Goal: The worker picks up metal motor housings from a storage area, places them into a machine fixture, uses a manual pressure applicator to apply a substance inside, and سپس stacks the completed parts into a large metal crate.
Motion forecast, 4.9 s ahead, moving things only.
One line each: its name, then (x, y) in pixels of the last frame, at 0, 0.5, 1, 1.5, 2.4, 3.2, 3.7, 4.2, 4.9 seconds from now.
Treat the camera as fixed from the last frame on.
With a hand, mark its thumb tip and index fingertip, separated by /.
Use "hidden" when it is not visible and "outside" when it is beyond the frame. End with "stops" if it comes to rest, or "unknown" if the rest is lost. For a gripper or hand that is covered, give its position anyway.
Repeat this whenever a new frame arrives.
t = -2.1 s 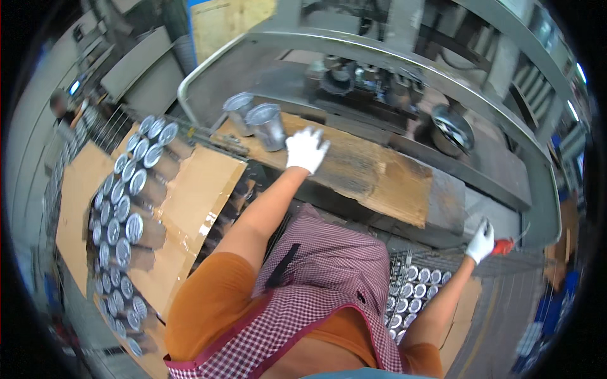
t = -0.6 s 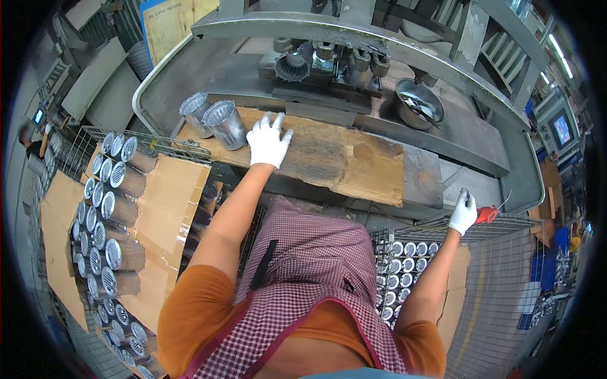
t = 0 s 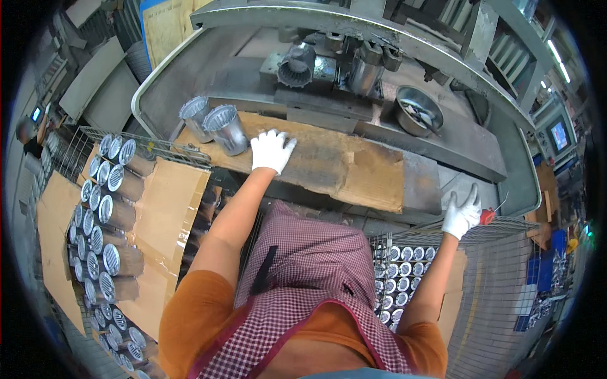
metal motor housing: (365, 74) (368, 71) (335, 143) (337, 150) (337, 150) (337, 150) (337, 150) (380, 167) (368, 162)
metal motor housing: (297, 66) (297, 66) (279, 63) (327, 74) (335, 72) stops
metal motor housing: (226, 130) (226, 130) (226, 130) (226, 130) (232, 135) (269, 64) stops
red air blow gun: (487, 217) (487, 217) (487, 217) (487, 217) (487, 217) (487, 217) (483, 217) (404, 210) (387, 200)
left hand: (294, 142)/(285, 136) (292, 144)/(284, 137) (302, 73)/(286, 73) (328, 79)/(322, 74) (247, 116)/(232, 121) (285, 77)/(271, 72) (306, 118)/(286, 98) (376, 180)/(388, 163) (364, 179)/(371, 158)
right hand: (461, 190)/(470, 186) (368, 68)/(375, 68) (328, 144)/(335, 142) (334, 107)/(345, 108) (337, 91)/(346, 92) (461, 199)/(468, 197) (477, 213)/(485, 218) (394, 215)/(405, 210) (378, 205)/(391, 208)

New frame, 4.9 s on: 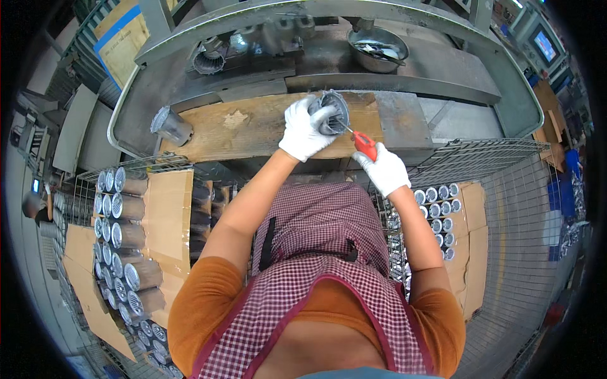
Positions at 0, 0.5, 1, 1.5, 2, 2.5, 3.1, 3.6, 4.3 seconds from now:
metal motor housing: (329, 113) (313, 106) (292, 112) stops
red air blow gun: (364, 146) (364, 144) (485, 138) (479, 145) stops
left hand: (336, 131)/(333, 108) (325, 124)/(307, 101) (244, 103)/(227, 96) (250, 109)/(237, 102) (251, 113)/(239, 101) (261, 117)/(251, 110) (262, 115)/(254, 113) (264, 117)/(257, 114) (301, 123)/(283, 104)
right hand: (357, 154)/(375, 154) (354, 153)/(366, 146) (476, 132)/(491, 137) (438, 113)/(439, 120) (441, 116)/(438, 127) (448, 125)/(450, 130) (394, 66)/(409, 59) (299, 17)/(307, 12) (391, 47)/(397, 47)

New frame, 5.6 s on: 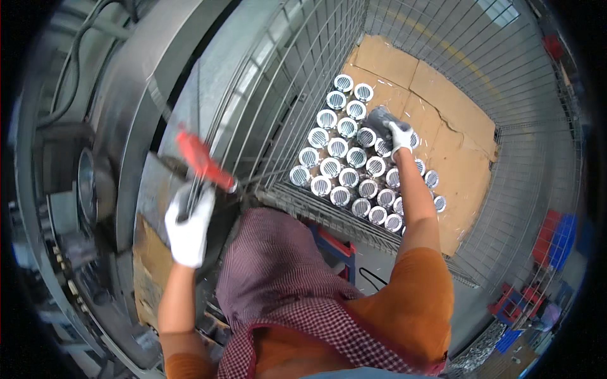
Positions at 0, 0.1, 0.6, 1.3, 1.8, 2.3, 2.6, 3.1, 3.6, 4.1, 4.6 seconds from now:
metal motor housing: (381, 121) (387, 112) (387, 105) (357, 107) hidden hidden hidden hidden hidden hidden hidden
metal motor housing: outside outside outside outside outside outside outside outside (138, 336) (145, 339) (145, 339)
left hand: (208, 196)/(202, 188) (193, 220)/(186, 210) (208, 194)/(193, 178) (229, 185)/(220, 165) (191, 263)/(184, 248) outside outside outside (133, 321)/(139, 338) (195, 357)/(190, 356) outside
right hand: (385, 123)/(398, 122) (383, 114)/(405, 110) (377, 104)/(392, 99) (299, 140)/(304, 126) (178, 139)/(182, 115) (170, 101)/(185, 76) (173, 86)/(187, 61) (178, 101)/(189, 80) (173, 112)/(186, 88) (208, 63)/(216, 56) (180, 112)/(194, 88)

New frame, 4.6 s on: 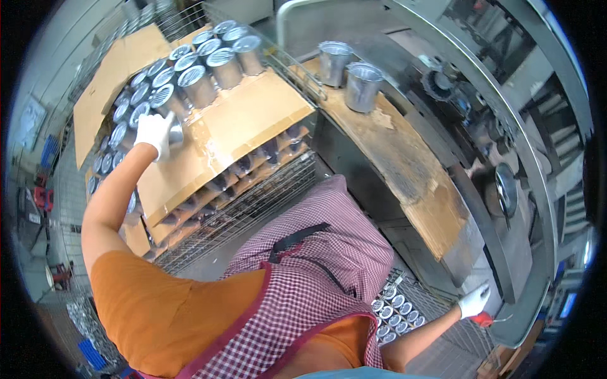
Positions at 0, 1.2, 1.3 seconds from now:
metal motor housing: (169, 135) (390, 112) (390, 112)
left hand: (166, 145)/(168, 114) (424, 162)/(424, 139) (423, 157)/(423, 134)

